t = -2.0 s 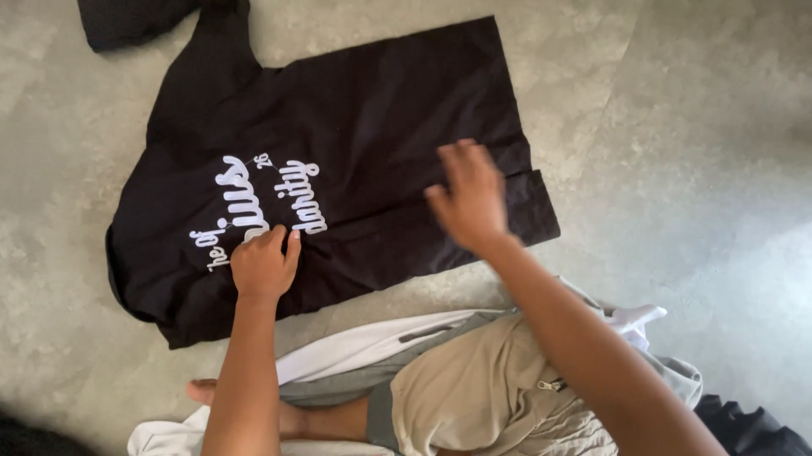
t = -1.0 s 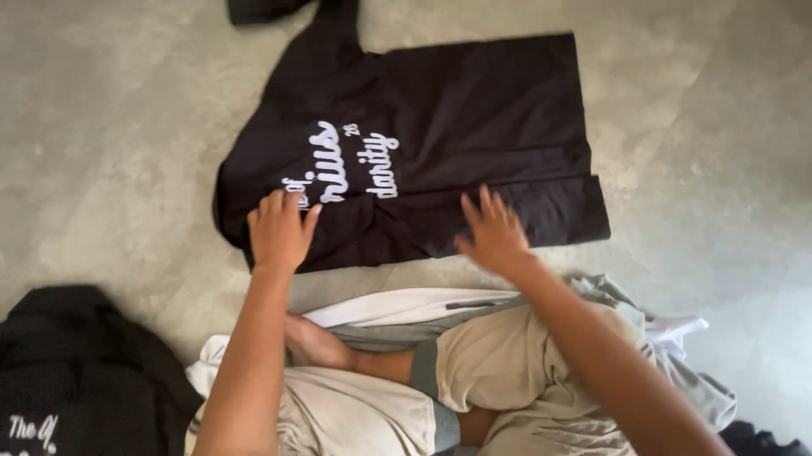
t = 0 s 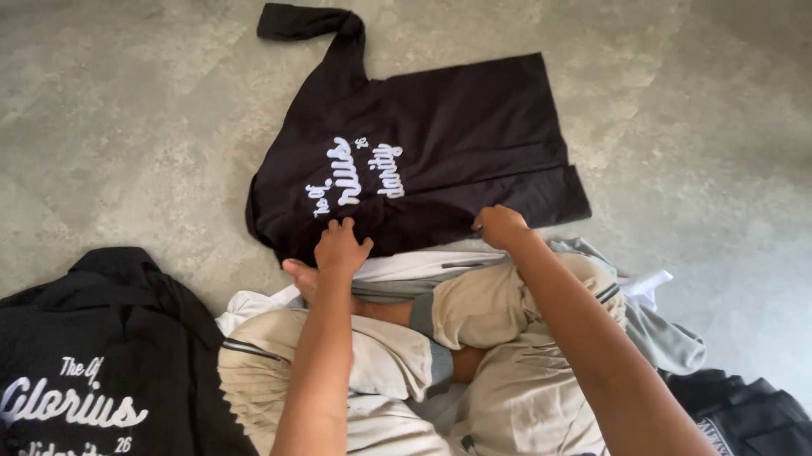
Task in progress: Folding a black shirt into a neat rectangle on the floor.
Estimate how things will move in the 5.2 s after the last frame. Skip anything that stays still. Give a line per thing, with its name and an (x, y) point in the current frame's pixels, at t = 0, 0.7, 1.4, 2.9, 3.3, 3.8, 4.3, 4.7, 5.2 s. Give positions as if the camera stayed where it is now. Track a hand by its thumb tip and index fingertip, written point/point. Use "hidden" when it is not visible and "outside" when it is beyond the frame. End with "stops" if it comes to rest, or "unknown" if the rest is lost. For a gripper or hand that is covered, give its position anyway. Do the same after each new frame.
black shirt with white lettering: (412, 162) (409, 169) (414, 174) (403, 171) (404, 175) (406, 179) (388, 169) (407, 179) (425, 182)
left hand: (366, 239)/(347, 228) (383, 224)/(357, 207) (380, 221)/(360, 214) (342, 145)/(327, 124) (336, 141)/(324, 117) (343, 147)/(334, 132) (337, 150)/(330, 131) (334, 151)/(333, 133) (330, 158)/(330, 139)
right hand: (479, 229)/(471, 228) (461, 228)/(458, 209) (477, 225)/(483, 226) (345, 98)/(353, 81) (341, 69)/(376, 56) (343, 81)/(350, 62) (367, 115)/(365, 107) (377, 142)/(370, 128) (365, 158)/(370, 133)

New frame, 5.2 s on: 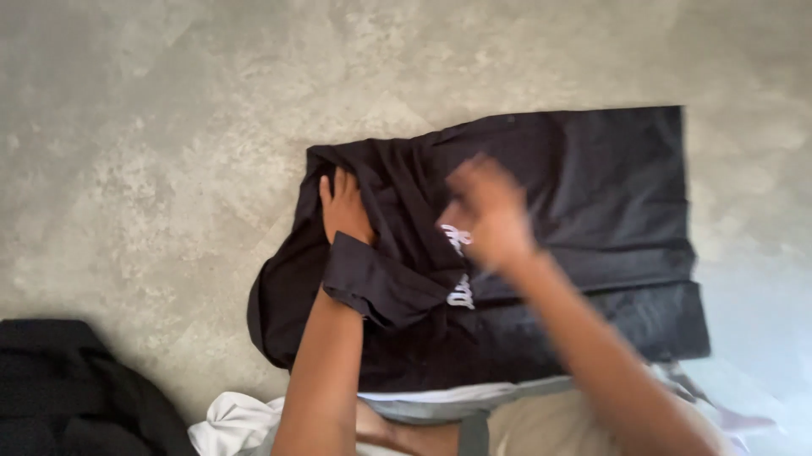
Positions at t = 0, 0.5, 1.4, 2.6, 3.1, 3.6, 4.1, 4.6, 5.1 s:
black shirt with white lettering: (482, 253) (482, 276) (499, 316) (487, 286) (485, 271) (489, 276) (489, 283) (489, 286) (492, 276)
left hand: (356, 205)/(357, 175) (374, 259)/(380, 273) (465, 400)/(469, 359) (415, 344)/(400, 328) (393, 318)/(392, 315) (402, 330)/(382, 319) (423, 358)/(418, 333) (427, 359)/(418, 335) (428, 347)/(417, 329)
right hand: (420, 250)/(428, 206) (441, 365)/(435, 338) (461, 408)/(468, 363) (461, 348)/(456, 341) (459, 330)/(457, 324) (464, 356)/(468, 330) outside/(446, 418) (429, 435)/(427, 399) (435, 407)/(436, 389)

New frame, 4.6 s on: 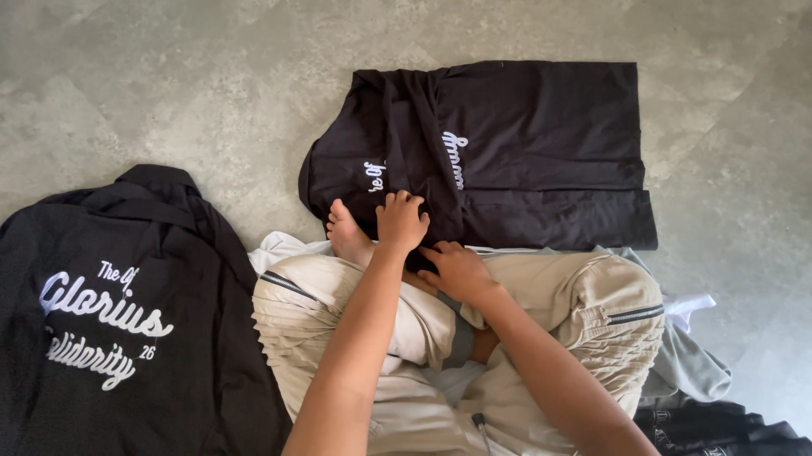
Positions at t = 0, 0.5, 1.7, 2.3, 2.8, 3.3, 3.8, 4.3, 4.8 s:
left hand: (426, 214)/(421, 202) (427, 209)/(421, 202) (408, 217)/(392, 198) (413, 214)/(393, 197) (410, 217)/(392, 198) (431, 124)/(421, 156) (435, 78)/(425, 80) (436, 69)/(424, 65) (429, 82)/(423, 69)
right hand: (422, 271)/(424, 253) (428, 251)/(431, 245) (437, 266)/(430, 247) (439, 264)/(432, 246) (438, 263)/(431, 248) (475, 182)/(477, 189) (594, 88)/(598, 95) (587, 72)/(599, 78) (573, 81)/(566, 50)

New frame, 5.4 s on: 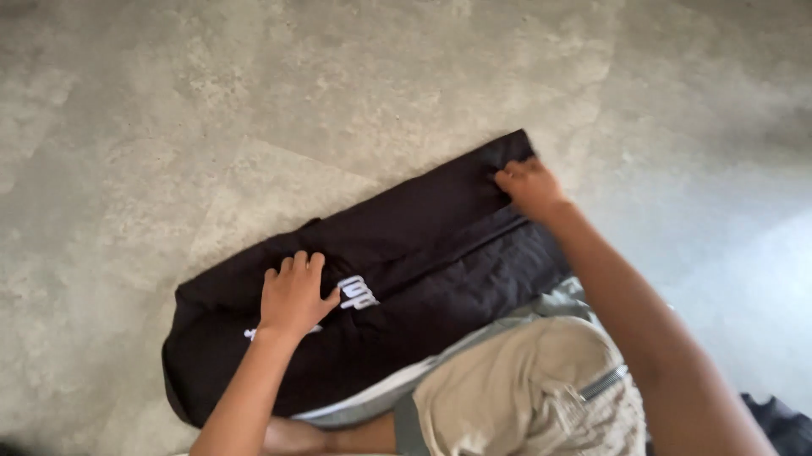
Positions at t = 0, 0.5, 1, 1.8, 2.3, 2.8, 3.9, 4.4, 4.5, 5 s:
black shirt with white lettering: (374, 289) (361, 285) (347, 287) (357, 286) (358, 287) (349, 291) (352, 293) (344, 288) stops
left hand: (337, 291)/(316, 266) (354, 301)/(321, 259) (419, 281)/(403, 263) (435, 270)/(424, 240) stops
right hand: (513, 207)/(501, 184) (498, 214)/(492, 191) (521, 232)/(524, 224) (529, 216)/(531, 216) (526, 196)/(525, 203) (521, 226)/(526, 211) (525, 207)/(536, 182) (459, 230)/(468, 195) (471, 223)/(483, 191) (496, 213)/(513, 198)

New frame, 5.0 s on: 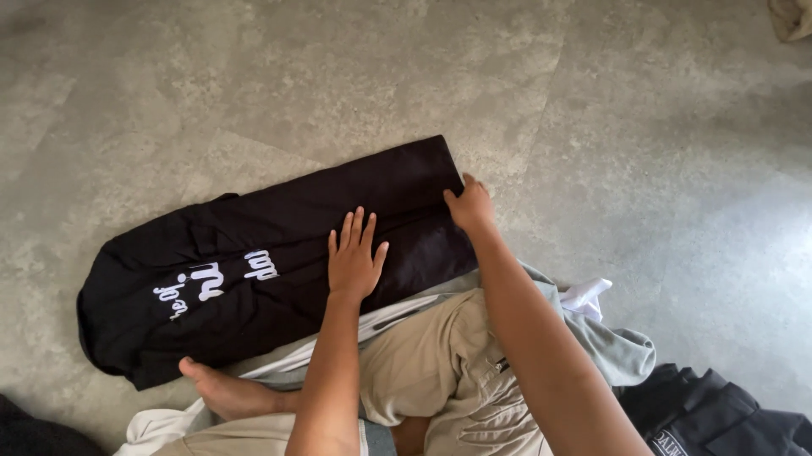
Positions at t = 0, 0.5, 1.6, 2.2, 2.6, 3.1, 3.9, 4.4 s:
black shirt with white lettering: (289, 262) (283, 267) (280, 268) (280, 272) (267, 280) (252, 285) (225, 280) (227, 284)
left hand: (385, 245)/(373, 218) (374, 258)/(364, 229) (415, 238)/(388, 215) (419, 237)/(389, 214) (415, 233)/(384, 214) (315, 214)/(345, 203) (357, 261)/(340, 254) (340, 266)/(331, 259)
right hand: (444, 196)/(464, 183) (444, 216)/(456, 215) (439, 200)/(449, 212) (431, 200)/(440, 206) (427, 197)/(433, 201) (351, 220)/(366, 211) (372, 272)/(399, 247) (362, 268)/(381, 247)

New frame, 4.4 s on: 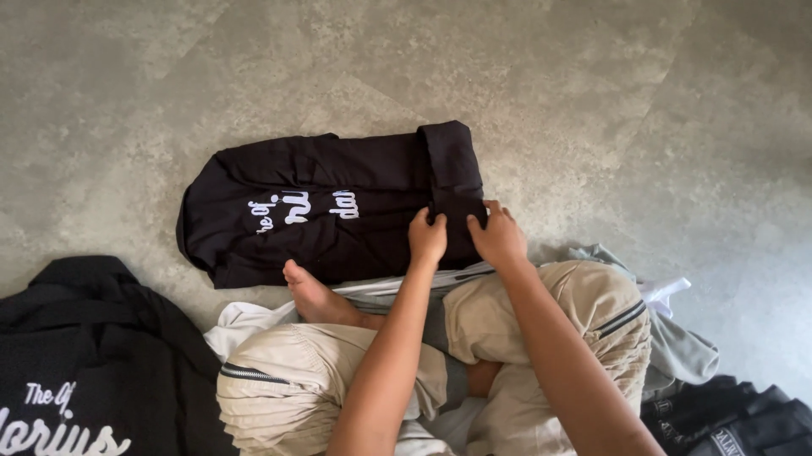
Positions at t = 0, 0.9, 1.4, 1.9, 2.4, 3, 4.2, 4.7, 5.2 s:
black shirt with white lettering: (345, 206) (345, 208) (342, 207) (339, 206) (338, 205) (339, 206) (408, 203) (353, 212) (371, 201)
left hand: (445, 214)/(430, 210) (431, 223)/(418, 206) (433, 219)/(423, 199) (439, 186)/(414, 179) (433, 185)/(421, 177) (455, 204)/(444, 180) (523, 159)/(497, 128) (321, 210)/(337, 212) (342, 220)/(349, 217)
right hand: (465, 220)/(482, 207) (439, 213)/(471, 187) (434, 216)/(456, 183) (435, 223)/(455, 186) (439, 221)/(459, 179) (475, 204)/(485, 182) (524, 163)/(523, 133) (363, 208)/(358, 188) (435, 212)/(443, 210)

